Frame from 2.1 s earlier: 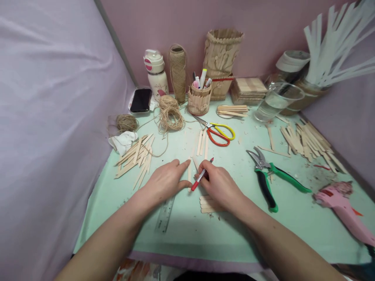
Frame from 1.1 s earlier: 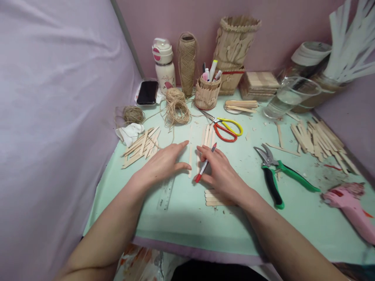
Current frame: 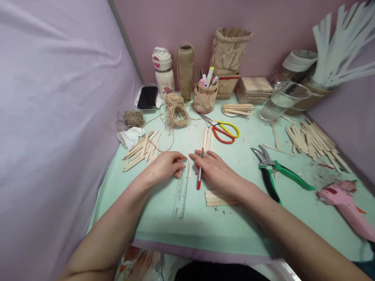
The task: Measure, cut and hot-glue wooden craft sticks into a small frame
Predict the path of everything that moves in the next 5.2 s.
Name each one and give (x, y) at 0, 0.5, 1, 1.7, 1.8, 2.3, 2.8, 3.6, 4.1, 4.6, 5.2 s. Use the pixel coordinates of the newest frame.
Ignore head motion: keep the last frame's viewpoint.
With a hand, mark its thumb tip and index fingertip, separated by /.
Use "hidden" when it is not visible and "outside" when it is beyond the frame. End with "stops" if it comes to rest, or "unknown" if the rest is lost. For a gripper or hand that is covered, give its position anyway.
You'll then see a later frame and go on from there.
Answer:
red marker pen: (200, 169) (201, 162) (201, 162) (201, 162) (201, 162) (201, 163) (201, 163) (201, 162) (201, 162) (205, 177) (206, 173)
clear plastic ruler: (182, 189) (187, 189) (188, 189) stops
narrow wooden craft stick: (190, 163) (193, 159) (193, 158) stops
left hand: (185, 165)/(187, 161) (186, 165)/(186, 162) (188, 169)/(191, 163) (191, 172)/(191, 170) stops
right hand: (201, 167)/(189, 159) (200, 162)/(191, 154) (200, 162)/(191, 153) (199, 162)/(191, 154) (199, 162)/(191, 154) (199, 162)/(192, 153) (199, 162)/(192, 153) (200, 162)/(191, 153) (200, 162)/(192, 157) (202, 175)/(194, 172) (202, 173)/(193, 167)

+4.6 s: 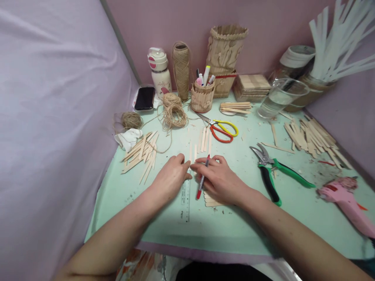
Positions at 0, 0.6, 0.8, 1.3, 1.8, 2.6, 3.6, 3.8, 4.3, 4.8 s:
red marker pen: (203, 177) (204, 173) (202, 171) (202, 171) (202, 171) (203, 177) (201, 181) (202, 178) (201, 169) (201, 169)
right hand: (200, 176)/(192, 172) (200, 173)/(191, 168) (200, 171)/(190, 162) (200, 170)/(190, 163) (200, 171)/(190, 163) (199, 176)/(190, 169) (201, 179)/(193, 178) (200, 176)/(192, 170) (199, 169)/(189, 160) (199, 168)/(189, 160)

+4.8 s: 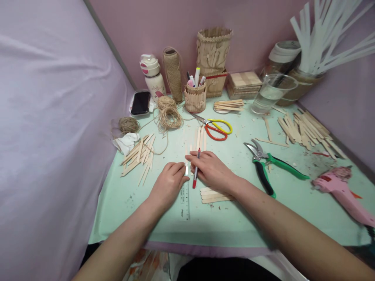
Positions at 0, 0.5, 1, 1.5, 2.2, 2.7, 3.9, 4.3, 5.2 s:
red marker pen: (197, 168) (196, 168) (196, 168) (200, 164) (199, 151) (198, 151) (198, 162) (196, 159) (204, 155)
clear plastic ruler: (185, 192) (185, 192) (184, 192) (184, 192) (184, 192) (184, 191) (185, 195) (185, 196) (179, 201)
narrow wooden craft stick: (186, 154) (186, 154) (186, 154) (186, 154) (186, 154) (186, 154) (186, 153) (181, 135) (181, 135)
left hand: (188, 174)/(189, 169) (188, 174)/(189, 169) (188, 176)/(188, 171) (188, 176)/(187, 173) (188, 176)/(187, 174) (188, 176)/(187, 173) (189, 183)/(186, 167) (190, 185)/(186, 168) (189, 188)/(185, 169)
right hand: (194, 167)/(185, 160) (194, 167)/(185, 160) (195, 168)/(185, 161) (194, 163)/(189, 159) (190, 152)/(191, 161) (189, 153)/(191, 163) (191, 161)/(185, 159) (191, 159)/(184, 154) (194, 163)/(192, 149)

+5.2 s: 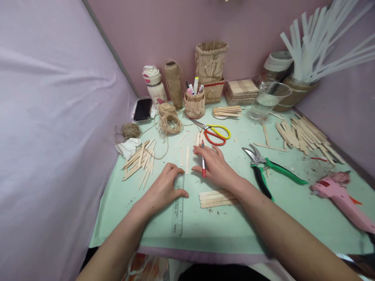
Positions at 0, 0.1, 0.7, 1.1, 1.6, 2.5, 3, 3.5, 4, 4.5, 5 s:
red marker pen: (203, 159) (203, 160) (196, 168) (196, 167) (196, 167) (196, 168) (196, 168) (197, 166) (199, 179) stops
clear plastic ruler: (179, 205) (180, 199) (184, 195) (181, 195) stops
left hand: (188, 192)/(185, 173) (190, 188)/(187, 171) (192, 185)/(188, 170) (190, 184)/(188, 169) (189, 183)/(187, 169) (190, 182)/(188, 169) (190, 183)/(187, 170) (190, 184)/(187, 170) (189, 183)/(187, 171) (189, 183)/(188, 170) (187, 180)/(187, 173)
right hand: (193, 167)/(191, 154) (195, 167)/(192, 155) (192, 171)/(184, 163) (192, 167)/(183, 163) (194, 168)/(186, 169) (193, 168)/(185, 168) (193, 168)/(184, 165) (192, 167)/(186, 166) (190, 176)/(187, 177) stops

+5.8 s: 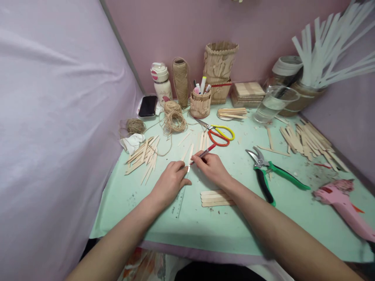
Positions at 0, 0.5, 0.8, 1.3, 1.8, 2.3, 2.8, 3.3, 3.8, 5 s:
red marker pen: (204, 154) (201, 156) (202, 156) (207, 154) (204, 162) (193, 178) (193, 169) (195, 164) (241, 162) hidden
clear plastic ruler: (180, 192) (181, 192) (181, 192) (181, 191) (180, 200) (171, 194) (172, 192) (174, 183) stops
pale wooden craft stick: (190, 156) (190, 156) (190, 156) (190, 156) (190, 156) (188, 153) (190, 145) (192, 140) stops
left hand: (191, 180)/(189, 173) (191, 180)/(190, 172) (191, 180)/(190, 172) (190, 179)/(190, 170) (189, 187)/(189, 168) (178, 178)/(182, 161) (182, 176)/(190, 158) (185, 170)/(193, 152) (185, 167)/(188, 152) (186, 165)/(188, 153)
right hand: (193, 156)/(193, 164) (192, 158)/(193, 168) (192, 158)/(193, 167) (196, 155)/(195, 162) (195, 159)/(190, 159) (186, 180)/(185, 172) (187, 170)/(186, 164) (190, 165)/(189, 160) (232, 159)/(234, 156) unknown

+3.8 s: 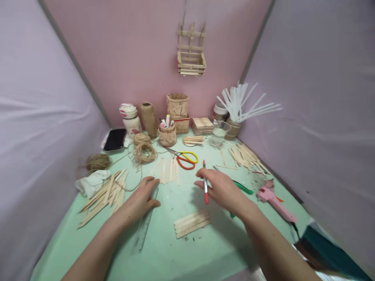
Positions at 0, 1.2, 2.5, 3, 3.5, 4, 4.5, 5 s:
red marker pen: (205, 183) hidden (176, 198) (169, 208) (165, 192) (174, 196) (169, 200) (168, 203)
clear plastic ruler: (145, 221) (147, 223) (136, 227) (144, 225) (148, 211) (146, 225) (152, 230) (152, 231)
pale wooden craft stick: hidden hidden (159, 208) (160, 209) (157, 186) stops
pale wooden craft stick: hidden hidden (163, 208) (164, 209) (161, 187) (161, 188) (161, 187) (162, 177)
left hand: (158, 199)/(160, 182) (160, 197)/(161, 183) (152, 211)/(155, 191) (159, 206)/(159, 194) (158, 193)/(156, 178) (155, 196)/(157, 185) (154, 201)/(155, 194) (152, 202)/(154, 196)

